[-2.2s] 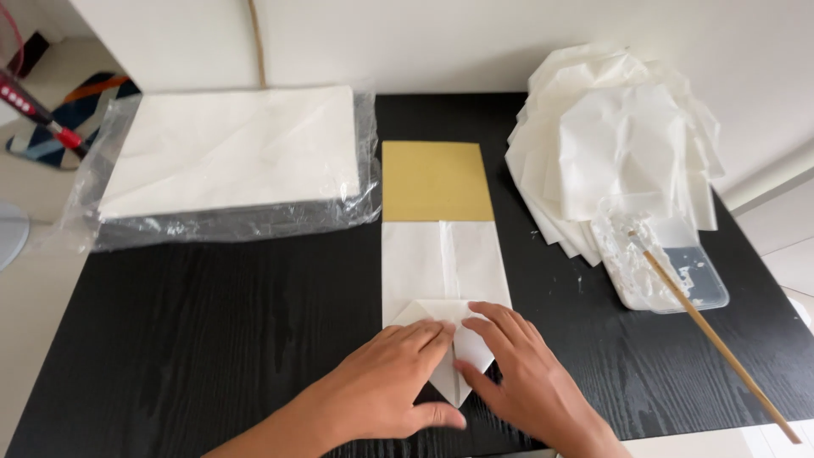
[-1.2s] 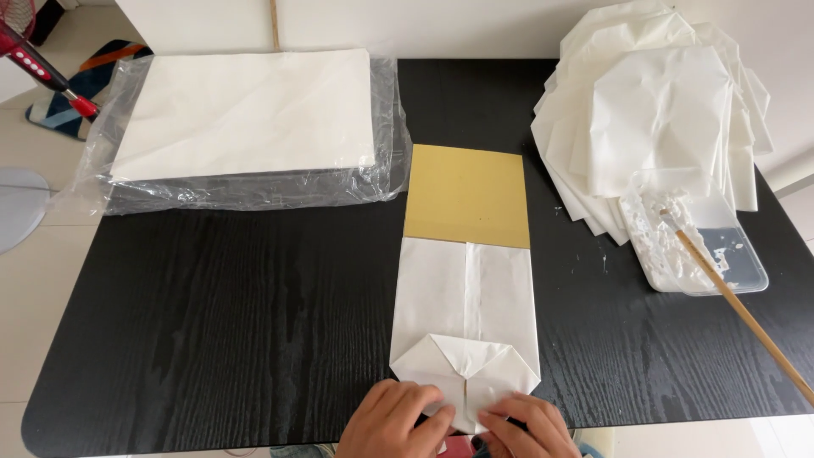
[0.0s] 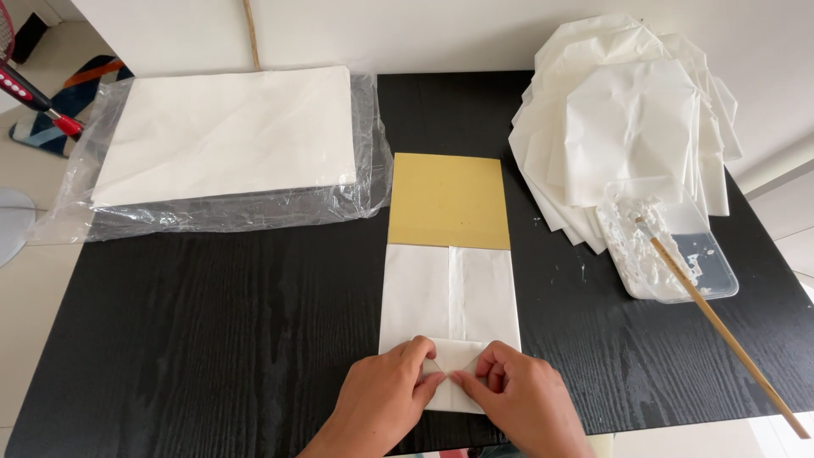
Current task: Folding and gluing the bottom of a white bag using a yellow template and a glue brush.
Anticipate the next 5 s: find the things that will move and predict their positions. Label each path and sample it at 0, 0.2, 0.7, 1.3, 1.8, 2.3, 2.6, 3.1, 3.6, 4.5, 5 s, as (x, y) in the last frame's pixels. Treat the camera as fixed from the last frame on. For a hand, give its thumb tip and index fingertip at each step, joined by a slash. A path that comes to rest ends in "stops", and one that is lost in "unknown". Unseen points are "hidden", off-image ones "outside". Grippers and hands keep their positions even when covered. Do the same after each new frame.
white paper bag: (450, 322) (450, 323) (447, 321) (447, 289) (456, 289) (454, 279) (443, 285) (424, 287) (431, 286) (451, 282) (454, 285)
yellow cardboard template: (449, 200) (448, 200) (449, 204) (447, 183) (460, 181) (455, 172) stops
long wooden glue brush: (720, 327) (720, 327) (720, 327) (720, 327) (720, 327) (720, 327) (745, 325) (777, 325) (804, 324) (611, 361) (614, 376)
left hand: (441, 376)/(428, 362) (441, 378)/(429, 362) (462, 367)/(423, 353) (463, 341)/(424, 324) (467, 334)/(429, 317) (461, 319)/(424, 308) (438, 365)/(413, 317) (397, 373)/(397, 356) unknown
right hand: (458, 379)/(484, 391) (474, 401)/(485, 394) (474, 407)/(481, 393) (438, 367)/(481, 360) (412, 365)/(472, 351) (661, 407)/(708, 425) (768, 351)/(755, 340) outside/(798, 344) outside (681, 348)/(666, 362) (683, 359)/(668, 373)

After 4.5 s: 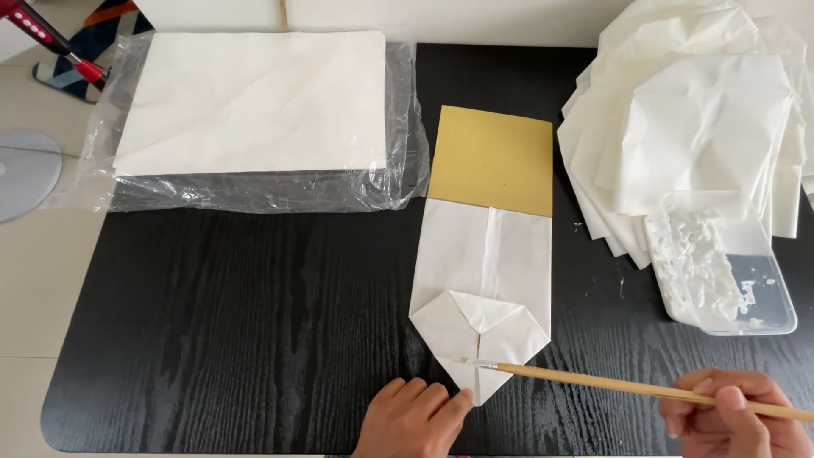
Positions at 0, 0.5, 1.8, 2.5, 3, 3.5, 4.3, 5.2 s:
long wooden glue brush: (642, 388) (646, 407) (631, 384) (642, 382) (685, 401) (691, 428) (688, 447) outside
left hand: (461, 397)/(460, 398) (457, 398)/(454, 316) (462, 391)/(446, 305) (467, 391)/(446, 307) (464, 393)/(449, 307) (469, 397)/(451, 308) (471, 396)/(455, 309) (473, 394)/(458, 309)
right hand: (725, 388)/(704, 398) (728, 403)/(707, 414) (705, 376)/(680, 386) (719, 378)/(696, 388) (789, 405)/(769, 414) (792, 438)/(767, 447) outside outside

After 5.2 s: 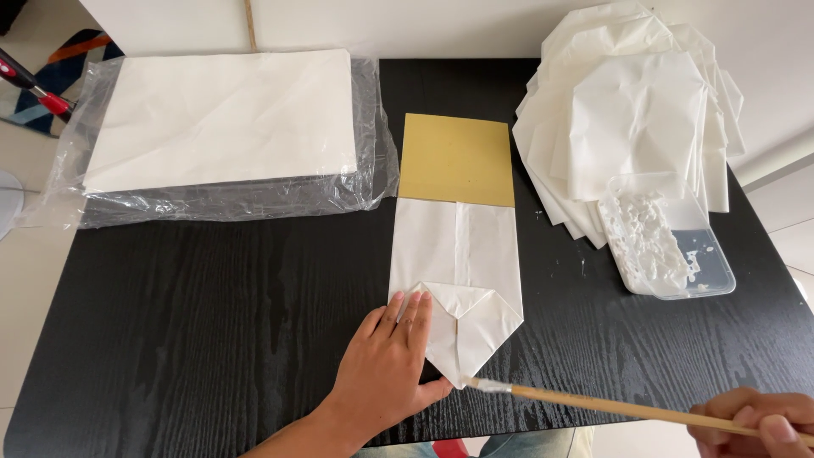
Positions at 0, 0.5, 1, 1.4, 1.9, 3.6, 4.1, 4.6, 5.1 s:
long wooden glue brush: (651, 412) (635, 394) (631, 382) (652, 404) (641, 385) (623, 435) (629, 426) (635, 417) (622, 394)
left hand: (450, 381)/(428, 297) (452, 383)/(429, 297) (452, 380)/(429, 297) (451, 383)/(429, 296) (454, 381)/(467, 307) (465, 384)/(474, 303) (468, 383)/(475, 303) (467, 385)/(475, 303) (464, 388)/(475, 303)
right hand: (762, 416)/(733, 428) (730, 402)/(713, 408) (716, 384)/(698, 395) (735, 399)/(712, 411) (730, 369)/(704, 394) outside unknown

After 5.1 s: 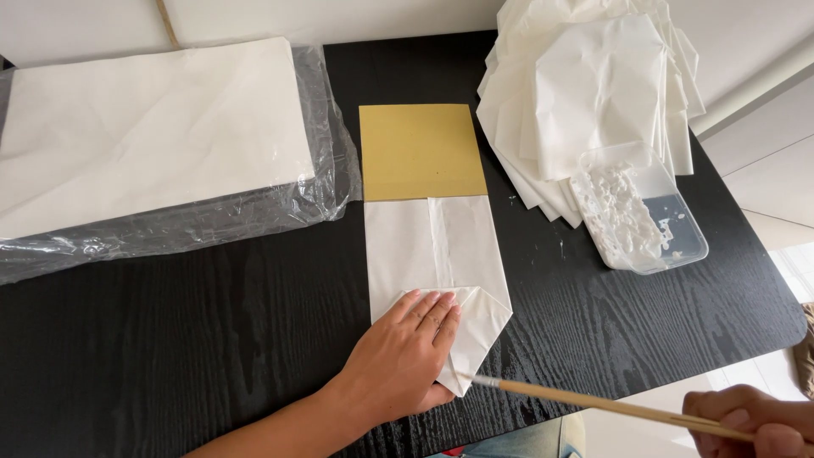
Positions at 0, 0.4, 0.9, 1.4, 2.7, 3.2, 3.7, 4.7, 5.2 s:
white paper bag: (436, 279) (437, 281) (437, 282) (438, 281) (434, 271) (434, 271) (430, 276) (416, 318) (417, 327)
yellow cardboard template: (421, 151) (421, 151) (421, 151) (421, 151) (421, 151) (421, 151) (421, 151) (416, 183) (422, 195)
long wooden glue brush: (623, 408) (636, 393) (624, 389) (626, 376) (726, 295) (705, 284) stops
left hand: (457, 397)/(458, 308) (458, 395)/(457, 310) (456, 397)/(457, 310) (459, 394)/(457, 310) (464, 358)/(460, 297) (457, 337)/(442, 276) (424, 317)/(436, 315) (429, 419)/(417, 371) (462, 377)/(377, 331)
right hand: (771, 428)/(737, 453) (754, 395)/(729, 447) (728, 392)/(699, 392) (756, 371)/(727, 412) outside/(786, 341) (722, 311)/(732, 312) (559, 395)/(568, 365) (438, 428)/(426, 364) (466, 201)/(460, 194)

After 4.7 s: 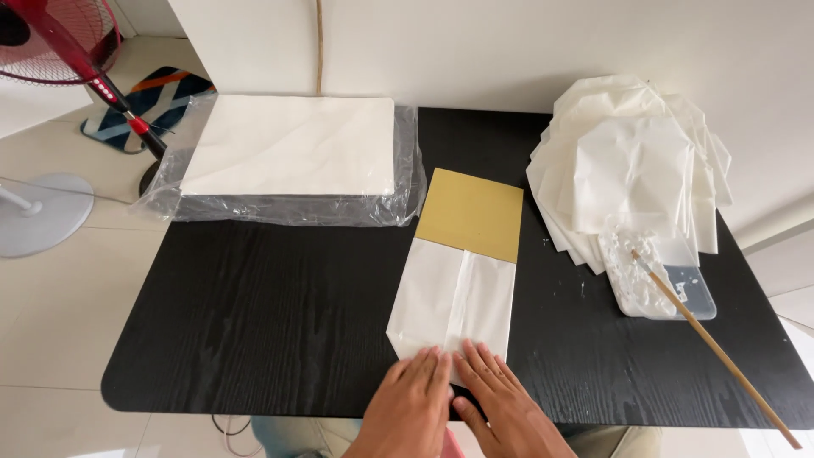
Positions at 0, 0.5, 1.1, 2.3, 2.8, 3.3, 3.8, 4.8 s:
white paper bag: (453, 312) (452, 322) (453, 322) (444, 376) (433, 372) (406, 336) (411, 355) (418, 376)
yellow cardboard template: (472, 214) (474, 228) (479, 227) (458, 303) (460, 301) (457, 282) (454, 293) (451, 307)
left hand: (448, 394)/(446, 354) (480, 379)/(421, 312) (434, 344)/(427, 311) (458, 412)/(424, 332) (449, 393)/(415, 326) (415, 346)/(398, 341) (412, 357)/(412, 379) (419, 381)/(410, 412)
right hand: (455, 401)/(453, 352) (508, 225)/(504, 225) (483, 174)/(503, 185) (446, 242)/(477, 224) (472, 216)/(506, 242) (490, 192)/(517, 228) (478, 198)/(506, 231) (455, 211)/(491, 238)

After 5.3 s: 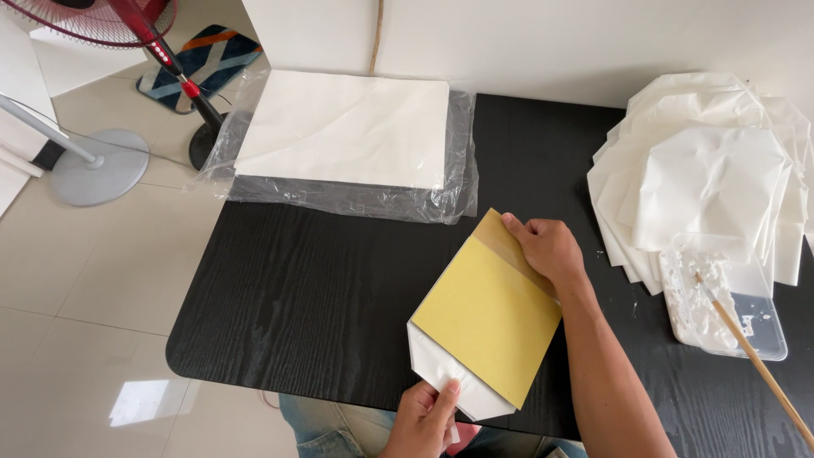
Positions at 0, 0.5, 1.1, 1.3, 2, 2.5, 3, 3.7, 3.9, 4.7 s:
white paper bag: (455, 378) (457, 377) (441, 350) (439, 330) (435, 352) (445, 371) (468, 369) (475, 374) (466, 370) (478, 365)
yellow cardboard template: (491, 308) (492, 310) (490, 289) (493, 279) (490, 299) (487, 313) (502, 298) (511, 286) (517, 286) (519, 297)
left hand: (456, 382)/(445, 417) (455, 382)/(452, 407) (428, 332)/(438, 350) (450, 347)/(451, 355) (429, 353)/(424, 378) (441, 374)/(427, 397) (465, 377)/(464, 424) (474, 336)/(471, 290) (472, 335)/(472, 290) (490, 382)/(477, 288)
right hand: (504, 216)/(544, 244) (506, 214)/(544, 245) (538, 198)/(560, 240) (552, 193)/(570, 239) (526, 212)/(558, 243) (514, 215)/(541, 249) (467, 301)/(476, 256) (480, 326)/(496, 286) (470, 355)/(490, 310) (483, 437)/(483, 391)

